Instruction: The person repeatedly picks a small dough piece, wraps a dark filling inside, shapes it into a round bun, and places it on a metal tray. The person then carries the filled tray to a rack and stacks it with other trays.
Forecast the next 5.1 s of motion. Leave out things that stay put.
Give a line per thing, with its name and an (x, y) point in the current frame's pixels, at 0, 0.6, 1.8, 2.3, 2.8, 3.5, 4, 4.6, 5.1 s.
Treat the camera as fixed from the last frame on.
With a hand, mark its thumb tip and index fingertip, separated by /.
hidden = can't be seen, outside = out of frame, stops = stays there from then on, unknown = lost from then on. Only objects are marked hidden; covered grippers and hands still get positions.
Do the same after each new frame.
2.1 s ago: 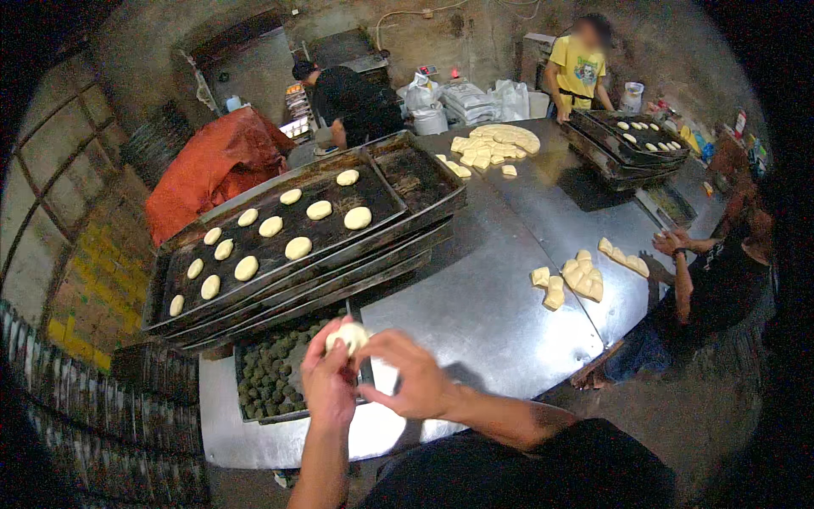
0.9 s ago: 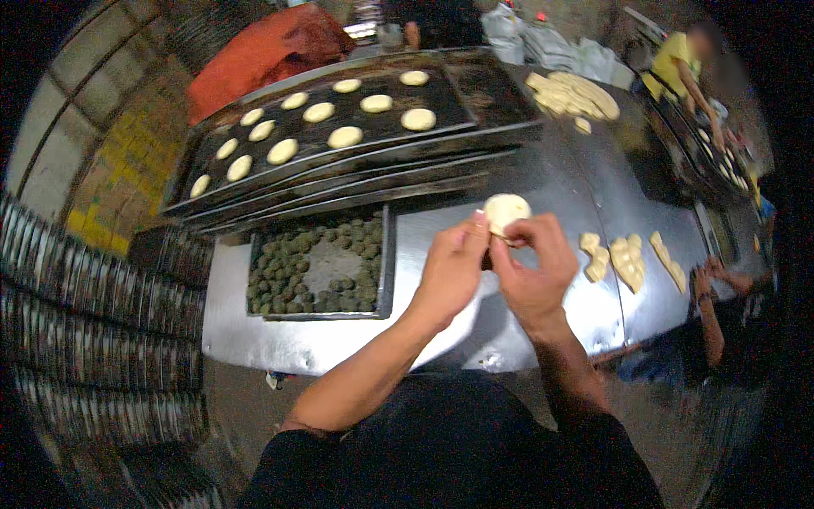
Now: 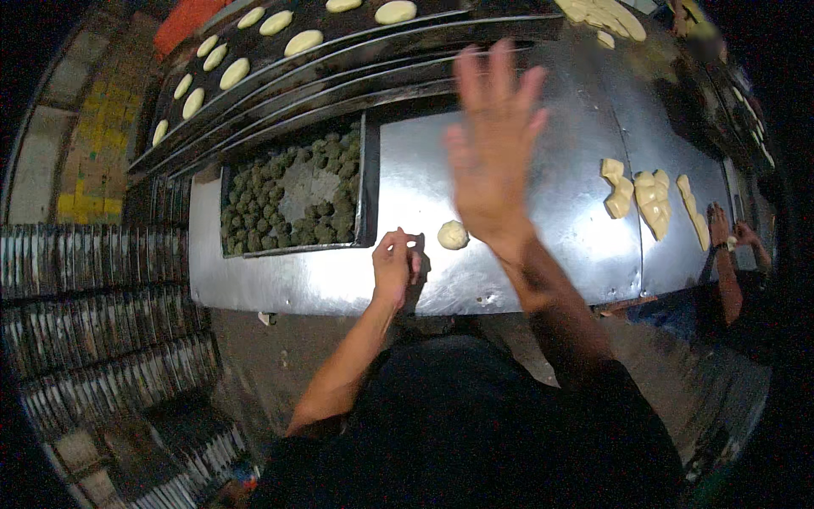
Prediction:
pale round dough bun: (453, 235) (436, 225) (156, 93) stops
dark metal baking tray: (267, 45) (267, 45) (267, 45) (267, 45) (257, 82) (342, 180) (229, 328) (196, 481) outside
left hand: (400, 229)/(413, 243) (246, 279)/(244, 280) (270, 292)/(260, 289) (251, 293)/(251, 293) (123, 333)/(142, 308) (337, 433)/(307, 410) outside outside outside
right hand: (431, 159)/(448, 93) (428, 231)/(434, 210) (167, 115)/(173, 84) (115, 162)/(135, 144) (157, 199)/(173, 179) (594, 125)/(569, 129) (247, 189)/(263, 202) (117, 274)/(131, 280) (102, 426)/(101, 419)

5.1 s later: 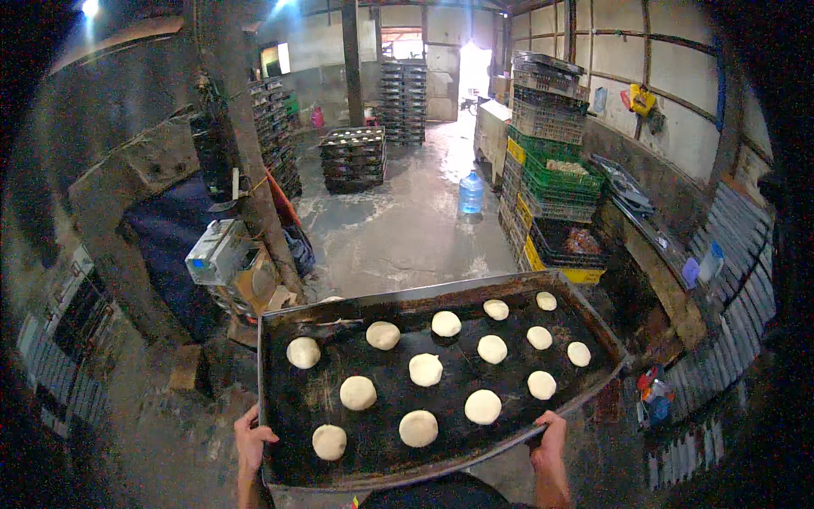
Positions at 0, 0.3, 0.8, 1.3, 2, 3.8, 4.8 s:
dark metal baking tray: (432, 375) (463, 306) (421, 197) (404, 143) (390, 116) (388, 139) (431, 163)
left hand: (270, 439)/(272, 408) (314, 354)/(314, 314) (329, 228)/(325, 223) (334, 164)/(334, 158) (348, 133)/(346, 132) (377, 179)/(373, 180) (524, 293)/(525, 300)
right hand: (541, 423)/(544, 425) (560, 368)/(562, 374) (498, 230)/(501, 234) (463, 176)/(464, 180) (432, 142)/(435, 142) (410, 157)/(410, 158) (479, 226)/(474, 229)

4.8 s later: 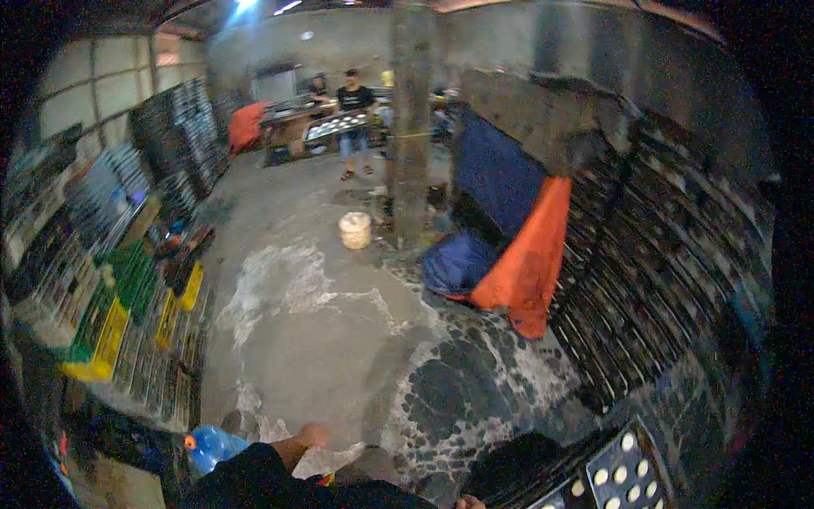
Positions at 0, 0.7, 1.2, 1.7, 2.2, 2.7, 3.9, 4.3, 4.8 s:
left hand: (328, 437)/(323, 436) (199, 389)/(203, 390) (198, 378)/(197, 383) (177, 280)/(177, 283) (186, 221)/(186, 224) (205, 202)/(204, 205) (260, 140)/(257, 143) (289, 108)/(290, 110) (309, 99)/(310, 100)
right hand: (457, 497)/(462, 495) (355, 397)/(358, 403) (261, 289)/(268, 291) (213, 244)/(216, 244) (246, 207)/(250, 209) (266, 178)/(271, 181) (309, 141)/(309, 143) (317, 140)/(317, 142) (318, 93)/(320, 92)

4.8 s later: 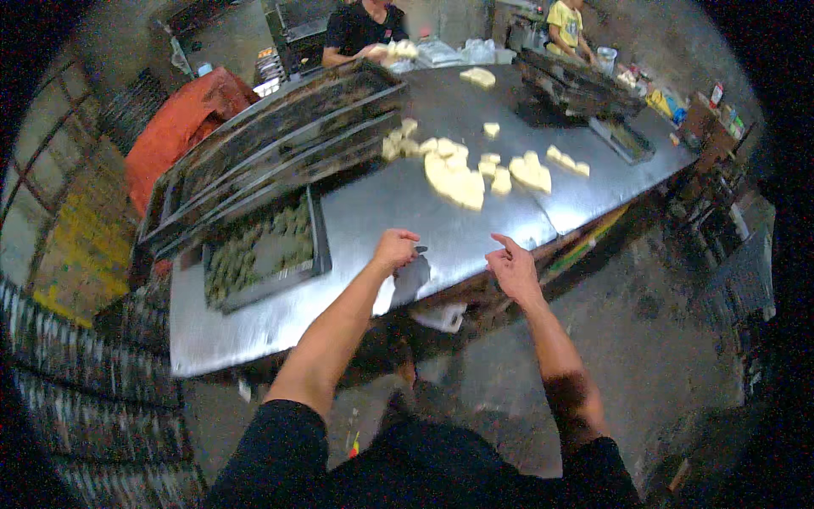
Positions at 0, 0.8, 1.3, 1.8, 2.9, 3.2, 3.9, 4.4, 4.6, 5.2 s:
pale dough piece: hidden (431, 225) (397, 263) (362, 156) (266, 244) (305, 177) (368, 142) hidden hidden hidden
pale dough piece: hidden (486, 166) (393, 173) (393, 173) (393, 173) (393, 173) (393, 173) (393, 171) (396, 182) (352, 272)
pale dough piece: hidden (494, 157) (405, 171) stops
left hand: (412, 242)/(415, 242) (427, 224)/(425, 211) (393, 256)/(383, 251) (294, 146)/(338, 170) (252, 242)/(252, 233) (296, 164)/(296, 158) (357, 133)/(356, 125) (393, 198)/(392, 184) (399, 196)/(397, 179) (357, 289)/(347, 275)
right hand: (493, 259)/(495, 239) (477, 169)/(479, 155) (402, 204)/(400, 199) (381, 111)/(374, 146) (263, 231)/(260, 218) (324, 180)/(325, 164) (399, 145)/(394, 129) (443, 246)/(440, 230) (447, 242)/(444, 226) (428, 203)/(430, 175)

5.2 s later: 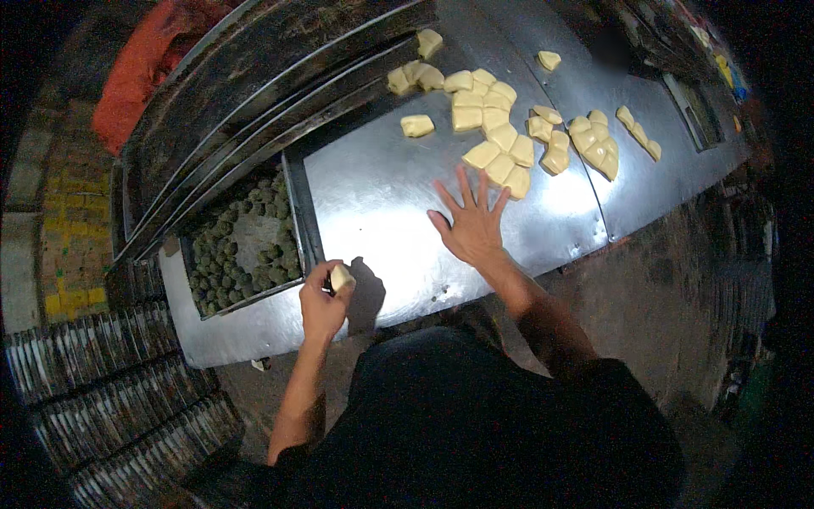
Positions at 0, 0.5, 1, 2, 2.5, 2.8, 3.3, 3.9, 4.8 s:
pale dough piece: hidden (490, 252) (127, 199) (145, 200) stops
pale dough piece: (341, 276) (265, 325) (265, 318) (271, 262) (280, 355) (232, 314) (254, 245) (337, 184) (400, 227)
left hand: (349, 284)/(339, 263) (281, 318)/(261, 313) (294, 308)/(287, 306) (200, 250)/(270, 251) (266, 353)/(273, 343) (222, 320)/(226, 307) (238, 242)/(233, 210) (309, 195)/(320, 161) (381, 234)/(387, 224)
right hand: (443, 189)/(451, 148) (478, 249)/(481, 225) (133, 190)/(132, 181) (311, 214)/(321, 234) (239, 259)/(232, 252) (220, 286)/(205, 272) (257, 267)/(252, 249) (344, 227)/(338, 211) (418, 275)/(404, 269)

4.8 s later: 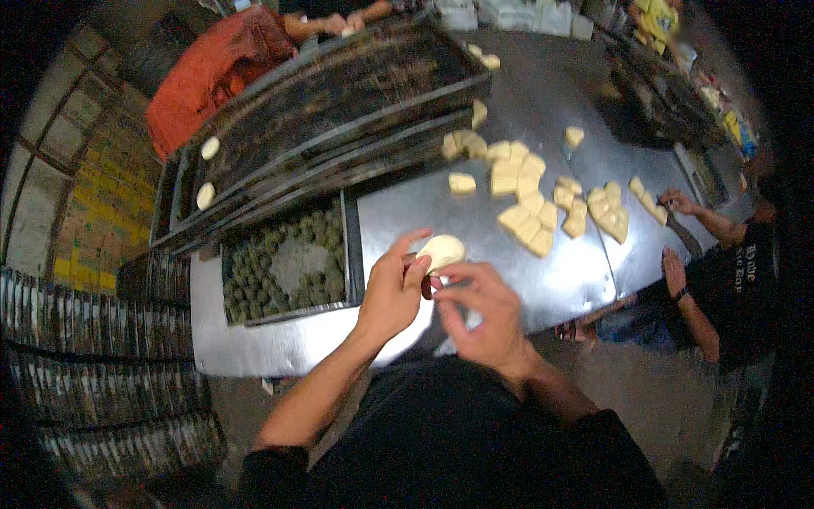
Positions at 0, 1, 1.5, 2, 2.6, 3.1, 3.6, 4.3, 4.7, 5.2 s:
pale dough piece: (441, 253) (444, 295) (444, 308) (219, 137) (227, 146) stops
pale dough piece: (462, 183) (462, 183) (468, 212) (290, 333) (299, 338) (325, 270) (286, 361) (292, 235) (330, 179) (342, 178)
dark filling ball: hidden hidden hidden hidden hidden hidden (309, 266) (301, 238) hidden hidden
left hand: (423, 260)/(428, 254) (451, 202)/(448, 200) (463, 220)/(466, 211) (313, 339)/(301, 327) (312, 332)/(301, 326) (279, 213)/(332, 254) (283, 359)/(290, 349) (283, 233)/(292, 219) (318, 186)/(329, 162) (339, 178)/(360, 169)
right hand: (455, 289)/(446, 279) (417, 266)/(427, 233) (447, 309)/(452, 296) (240, 139)/(226, 133) (257, 196)/(253, 193) (376, 210)/(376, 242) (309, 271)/(311, 258) (306, 245)/(304, 223) (345, 219)/(345, 202) (367, 209)/(373, 188)

